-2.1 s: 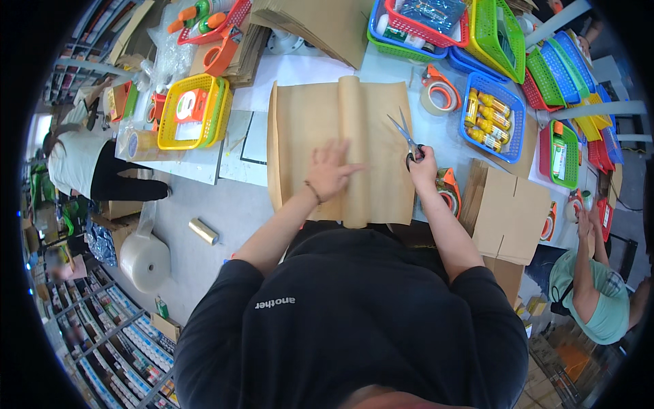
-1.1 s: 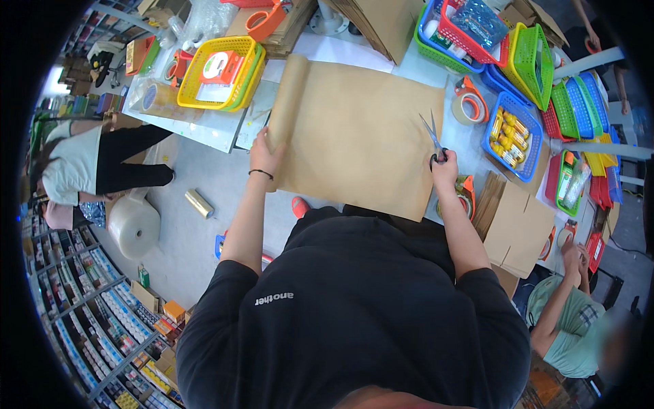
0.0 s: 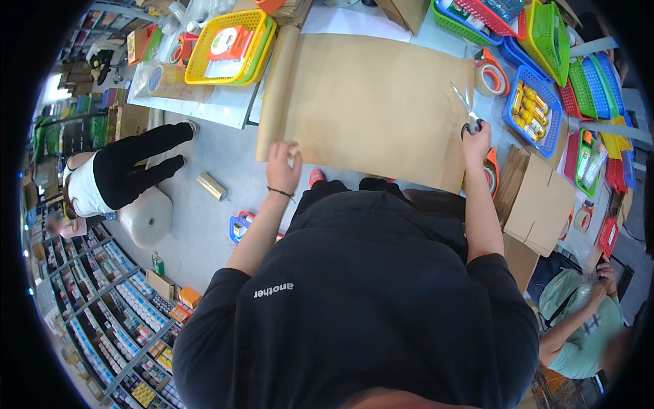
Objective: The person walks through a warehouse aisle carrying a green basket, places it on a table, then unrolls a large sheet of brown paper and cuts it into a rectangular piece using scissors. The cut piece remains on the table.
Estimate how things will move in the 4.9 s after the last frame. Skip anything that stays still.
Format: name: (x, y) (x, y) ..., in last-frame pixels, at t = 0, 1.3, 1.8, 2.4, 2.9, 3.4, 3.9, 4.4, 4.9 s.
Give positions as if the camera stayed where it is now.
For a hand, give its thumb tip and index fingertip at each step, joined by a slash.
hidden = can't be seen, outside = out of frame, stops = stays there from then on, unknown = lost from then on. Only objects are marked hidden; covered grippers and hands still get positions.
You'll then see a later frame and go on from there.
black-handled scissors: (470, 112) (319, 183) (331, 194) (412, 217) (473, 190) (318, 207) (314, 184) (317, 176) (321, 171)
brown paper sheet: (390, 109) (379, 120) (383, 121) (389, 113) (389, 113) (394, 112) (387, 117) (387, 111) (384, 111)
left hand: (300, 157)/(294, 144) (307, 148)/(307, 153) (310, 143)/(314, 148) (314, 147)/(315, 151) (319, 150)/(320, 154) (321, 151)/(321, 153) (320, 153)/(322, 156) stops
right hand: (466, 126)/(480, 122) (306, 189)/(317, 201) (318, 200)/(330, 215) (397, 209)/(400, 216) (454, 185)/(461, 194) (311, 211)/(315, 223) (304, 185)/(309, 200) (306, 179)/(312, 192) (308, 179)/(314, 192)

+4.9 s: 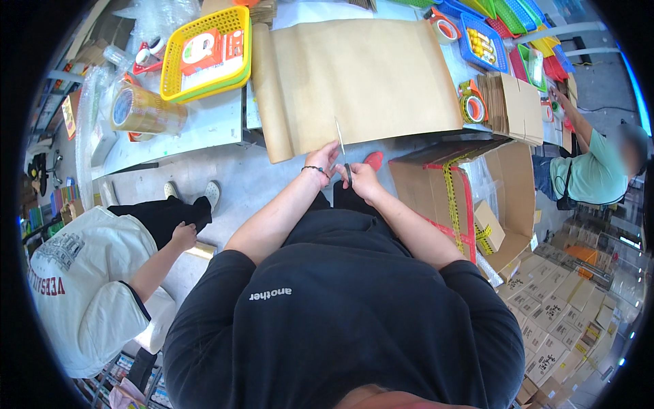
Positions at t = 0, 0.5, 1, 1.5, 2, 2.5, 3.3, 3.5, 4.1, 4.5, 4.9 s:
black-handled scissors: (343, 153) (354, 154) (335, 124) (331, 118) (334, 121) (333, 120) (337, 128) (327, 111) (390, 93) (421, 88) (350, 131)
left hand: (334, 141)/(336, 143) (333, 141)/(335, 143) (331, 139)/(334, 144) (328, 139)/(332, 145) (328, 140)/(329, 148) (328, 139)/(328, 146) (320, 141)/(320, 149) (319, 142)/(319, 147) (315, 139)/(318, 142) stops
right hand: (336, 165)/(342, 178) (353, 155)/(359, 182) (329, 125)/(336, 149) (329, 123)/(337, 144) (335, 122)/(332, 145) (333, 122)/(331, 144) (336, 125)/(337, 154) (329, 108)/(332, 141) (378, 102)/(400, 97) (409, 95)/(431, 89) (356, 128)/(352, 157)

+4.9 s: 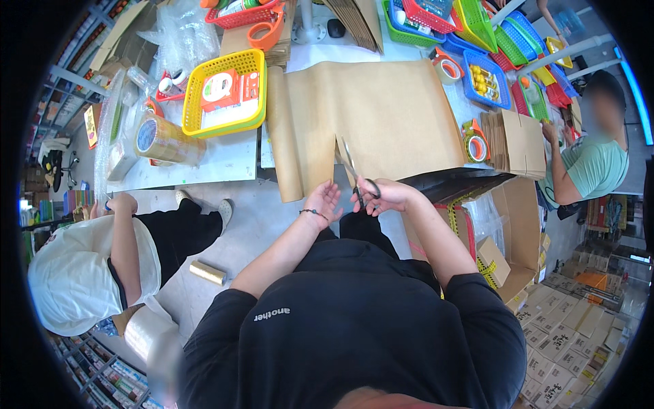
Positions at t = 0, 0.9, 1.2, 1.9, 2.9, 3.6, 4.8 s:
black-handled scissors: (356, 175) (335, 142) (335, 141) (333, 137) (332, 119) (342, 117) (318, 94)
right hand: (361, 173)/(357, 199) (334, 142)/(337, 167) (331, 143)/(335, 165) (334, 135)/(333, 160) (327, 118)/(334, 139) (346, 114)/(354, 143) (313, 94)/(324, 114)

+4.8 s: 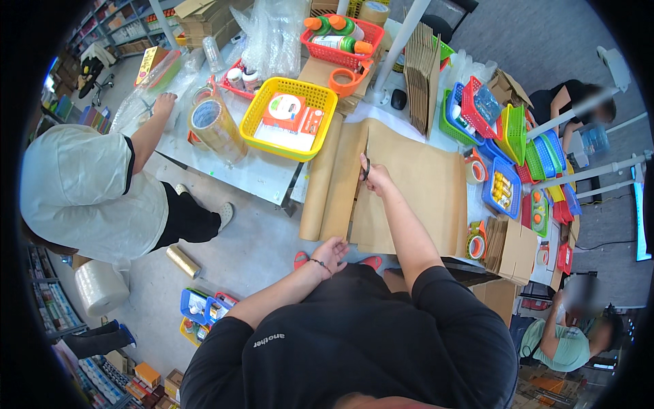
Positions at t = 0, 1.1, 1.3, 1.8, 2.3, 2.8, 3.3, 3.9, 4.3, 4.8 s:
black-handled scissors: (366, 155) (387, 146) (411, 184) stops
brown paper roll: (320, 178) (321, 177) (322, 174) (319, 174) (323, 178) (343, 187) (367, 209) (476, 19) outside outside
left hand: (340, 237)/(342, 240) (316, 235)/(319, 237) (303, 234)/(306, 237) (293, 229)/(297, 234) (308, 216)/(318, 217) (343, 256)/(330, 216) (334, 226)/(334, 220) (349, 224)/(342, 180) (347, 228)/(340, 183) (345, 229)/(341, 184)
right hand: (361, 153)/(361, 173) (377, 144)/(378, 160) (400, 184)/(406, 195) (313, 190)/(327, 183) (309, 197)/(321, 189) (327, 220)/(333, 221) (369, 234)/(364, 234) (502, 48)/(503, 30) outside outside

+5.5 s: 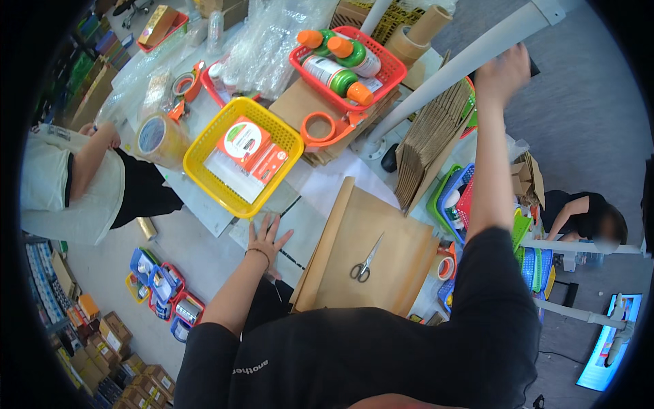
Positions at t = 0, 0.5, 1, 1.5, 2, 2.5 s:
left hand: (278, 279)/(291, 230) (277, 279)/(292, 230) (278, 279)/(293, 229) (314, 213)/(309, 191) (218, 342)/(215, 342) outside
right hand: (491, 56)/(504, 39) (375, 154)/(400, 151) (389, 136)/(415, 128) (338, 180)/(356, 162) (258, 273)/(252, 265) (192, 276)/(192, 275)

